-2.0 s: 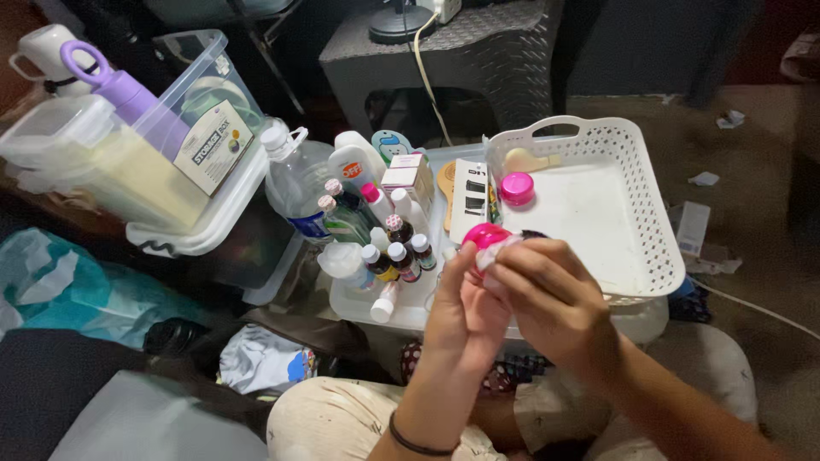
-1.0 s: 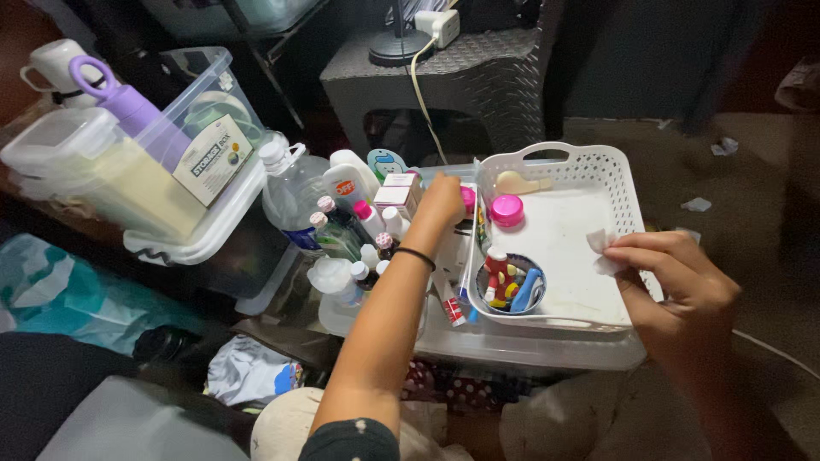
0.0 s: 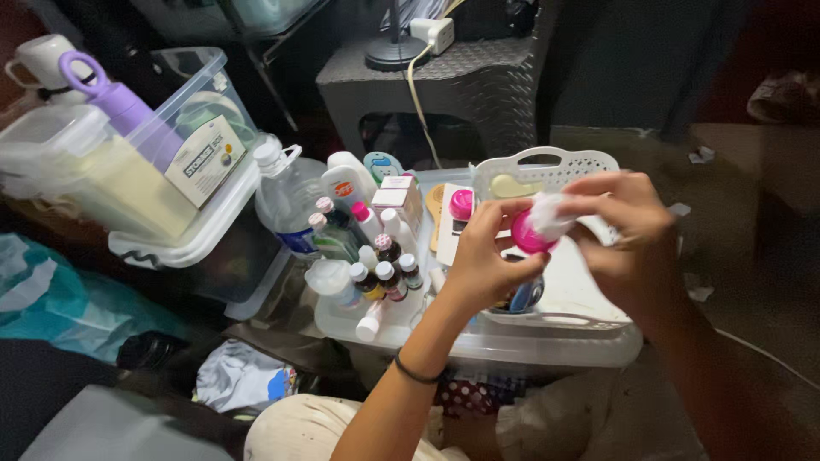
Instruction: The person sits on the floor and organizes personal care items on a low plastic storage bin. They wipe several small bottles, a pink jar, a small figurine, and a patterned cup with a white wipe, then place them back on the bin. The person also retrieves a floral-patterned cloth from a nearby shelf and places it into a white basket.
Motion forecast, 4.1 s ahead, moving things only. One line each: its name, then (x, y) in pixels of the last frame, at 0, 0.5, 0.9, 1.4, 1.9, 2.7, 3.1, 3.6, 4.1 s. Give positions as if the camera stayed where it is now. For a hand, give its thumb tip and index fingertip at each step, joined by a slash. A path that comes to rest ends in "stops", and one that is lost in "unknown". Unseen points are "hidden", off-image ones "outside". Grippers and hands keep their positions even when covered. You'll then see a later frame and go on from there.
small pink jar: (533, 232) (496, 256) (489, 270) (490, 255) (505, 255) (492, 242) (492, 247) (491, 254) (472, 218)
crumpled white wipe: (548, 214) (519, 225) (484, 245) (524, 233) (537, 238) (510, 248) (524, 218) (518, 218) (515, 236)
left hand: (549, 260)/(533, 206) (514, 278)/(492, 226) (519, 281)/(474, 197) (511, 278)/(492, 227) (519, 280)/(502, 230) (487, 257)/(486, 220) (472, 256)/(483, 220) (501, 272)/(494, 224) (478, 249)/(469, 192)
right hand: (567, 227)/(563, 213) (531, 235)/(525, 225) (506, 245)/(492, 242) (526, 236)/(515, 254) (542, 230)/(526, 247) (512, 255)/(512, 242) (530, 225)/(515, 225) (526, 222)/(506, 225) (541, 236)/(520, 235)

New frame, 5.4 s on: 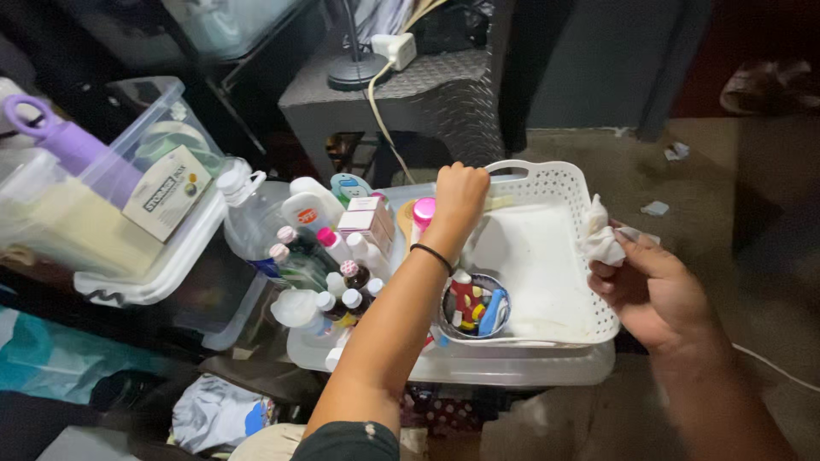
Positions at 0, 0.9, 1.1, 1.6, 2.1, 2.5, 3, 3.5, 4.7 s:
crumpled white wipe: (600, 238) (594, 244) (594, 244) (569, 211) (416, 278) (413, 243) (424, 290) (403, 314) (548, 244)
cream teardrop-shaped plastic tool: (496, 201) (493, 212) (495, 210) (480, 207) (413, 252) (405, 280) (392, 262) (375, 284) hidden
left hand: (476, 188)/(478, 191) (477, 201)/(476, 206) (477, 202)/(477, 207) (463, 226)/(473, 226) (404, 285)/(416, 271) (389, 300)/(408, 290) (384, 293)/(401, 285) (358, 295)/(374, 286) (417, 226)/(420, 224)
right hand: (625, 237)/(603, 233) (622, 242)/(598, 235) (620, 243)/(596, 234) (574, 235)/(565, 222) (433, 295)/(416, 278) (416, 257)/(416, 250) (407, 288)/(409, 299) (397, 315)/(397, 288) (546, 258)/(559, 228)

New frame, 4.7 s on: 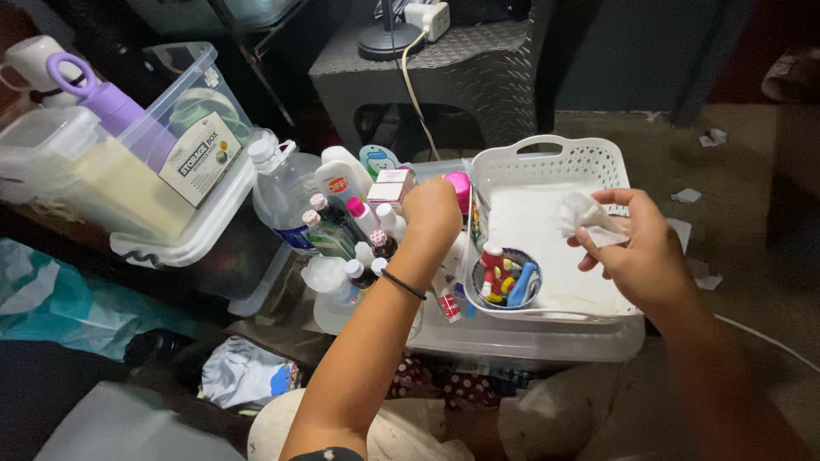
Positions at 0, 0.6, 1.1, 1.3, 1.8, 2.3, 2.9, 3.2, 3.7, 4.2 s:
crumpled white wipe: (586, 219) (596, 231) (563, 193) (527, 219) (555, 240) (574, 241) (621, 223) (635, 217) (744, 210) (583, 219)
small silvery sachet: hidden hidden (521, 209) (519, 240) hidden hidden hidden hidden (413, 210) (413, 210)
green printed packet: (475, 227) (475, 227) (475, 227) (475, 227) (475, 227) (475, 227) (519, 183) (574, 183) (709, 163) hidden
left hand: (444, 200)/(447, 199) (469, 161)/(457, 164) (505, 196)/(493, 198) (507, 203)/(482, 208) (428, 175)/(416, 173) (461, 190)/(436, 182) (500, 166)/(491, 170) (538, 175)/(544, 175) (535, 191)/(534, 192) (490, 204)/(486, 201)
right hand: (583, 233)/(598, 203) (589, 241)/(598, 215) (557, 193)/(544, 187) (509, 232)/(512, 227) (535, 246)/(530, 243) (560, 235)/(558, 233) (604, 220)/(599, 211) (602, 209)/(598, 215) (738, 185)/(730, 192) (563, 224)/(564, 218)

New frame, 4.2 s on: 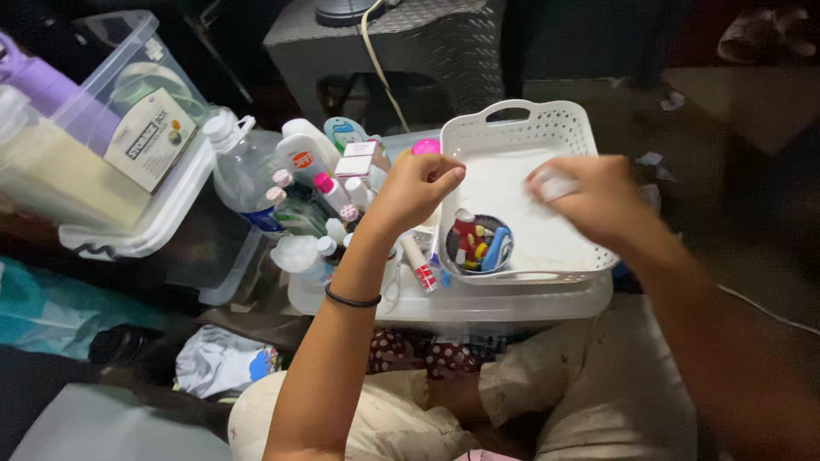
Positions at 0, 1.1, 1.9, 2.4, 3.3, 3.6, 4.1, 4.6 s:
crumpled white wipe: (553, 186) (584, 128) outside (799, 219) (572, 204) (587, 201) (614, 197) (497, 250)
blue patterned cup: (479, 246) (457, 183) (634, 183) (625, 219) (527, 224) (542, 222) (552, 219) (552, 219)
white perforated basket: (527, 192) (532, 196) (761, 215) (775, 335) (768, 330) stops
blue nail clipper: (495, 248) (475, 185) (655, 190) (642, 228) (543, 227) (554, 230) (571, 211) (442, 257)
red and yellow bee figurine: (468, 236) (444, 169) (619, 167) (611, 206) (513, 216) (530, 209) (536, 204) (536, 204)
left hand: (461, 174)/(457, 172) (493, 216)/(423, 120) (666, 226)/(600, 117) (653, 257)/(601, 168) (563, 254)/(487, 190) (575, 253)/(502, 184) (541, 253)/(481, 187) (433, 261)/(442, 261)
right hand: (534, 191)/(535, 185) (570, 132)/(581, 141) outside outside (569, 209)/(549, 188) (573, 219)/(561, 212) (590, 209)/(586, 196) (517, 243)/(493, 233)

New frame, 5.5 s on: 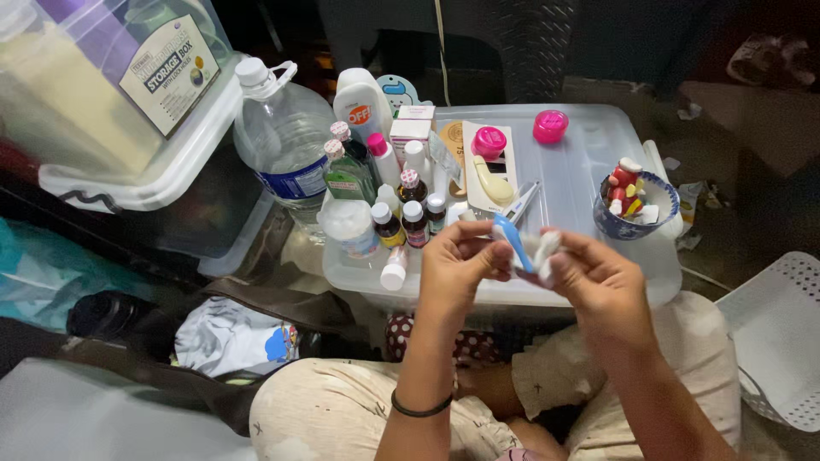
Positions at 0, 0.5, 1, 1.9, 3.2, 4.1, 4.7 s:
crumpled white wipe: (546, 252) (550, 267) (575, 234) (581, 230) (637, 223) (672, 250) (657, 152)
blue nail clipper: (512, 242) (530, 241) (553, 263) (549, 254) (572, 240) (498, 251) (450, 257)
left hand: (506, 244)/(500, 226) (530, 252)/(524, 233) (554, 288)/(540, 260) (532, 249)/(536, 234) (548, 264)/(545, 242) (452, 268)/(444, 261) (575, 246)/(565, 241)
right hand: (556, 254)/(542, 235) (561, 271)/(556, 255) (576, 243)/(569, 231) (573, 232)/(564, 227) (626, 232)/(608, 223) (670, 248)/(666, 235) (645, 160)/(642, 152)

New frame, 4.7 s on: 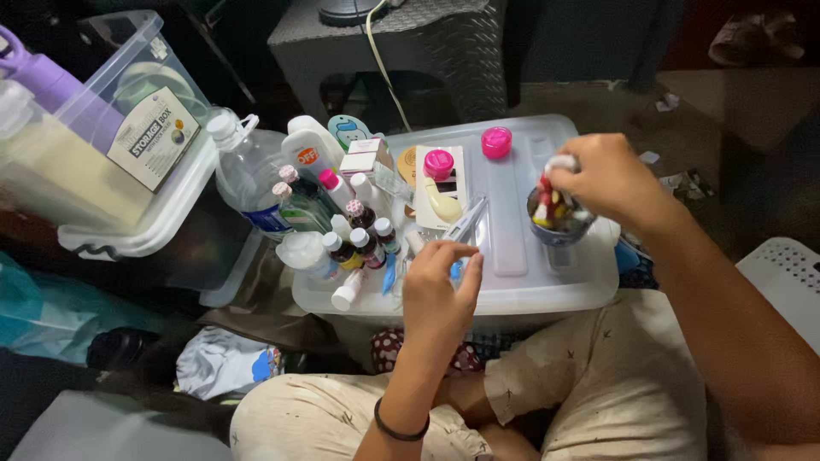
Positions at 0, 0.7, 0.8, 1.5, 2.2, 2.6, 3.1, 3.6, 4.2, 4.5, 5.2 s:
crumpled white wipe: (561, 164) (597, 126) (601, 124) (621, 123) (489, 212) (488, 243) (489, 247) (514, 253) (532, 243) (503, 264) (491, 236)
red and yellow bee figurine: (550, 196) (573, 165) (577, 163) (587, 160) (492, 248) (477, 254) (489, 274) (508, 279) (515, 284) (518, 296) (470, 257)
left hand: (478, 258)/(473, 254) (498, 216)/(507, 212) (499, 213)/(507, 209) (543, 186)/(539, 180) (475, 266)/(468, 261) (467, 270)/(452, 261) (480, 291)/(469, 275) (487, 297)/(481, 285) (484, 301)/(470, 300) (484, 308)/(469, 309) (445, 272)/(453, 247)
right hand: (550, 172)/(551, 165) (589, 130)/(574, 139) (596, 126)/(579, 134) (616, 126)/(594, 130) (516, 217)/(495, 192) (496, 266)/(491, 255) (495, 251)/(494, 248) (524, 243)/(518, 231) (527, 240)/(514, 233) (509, 265)/(512, 285) (493, 241)/(497, 222)

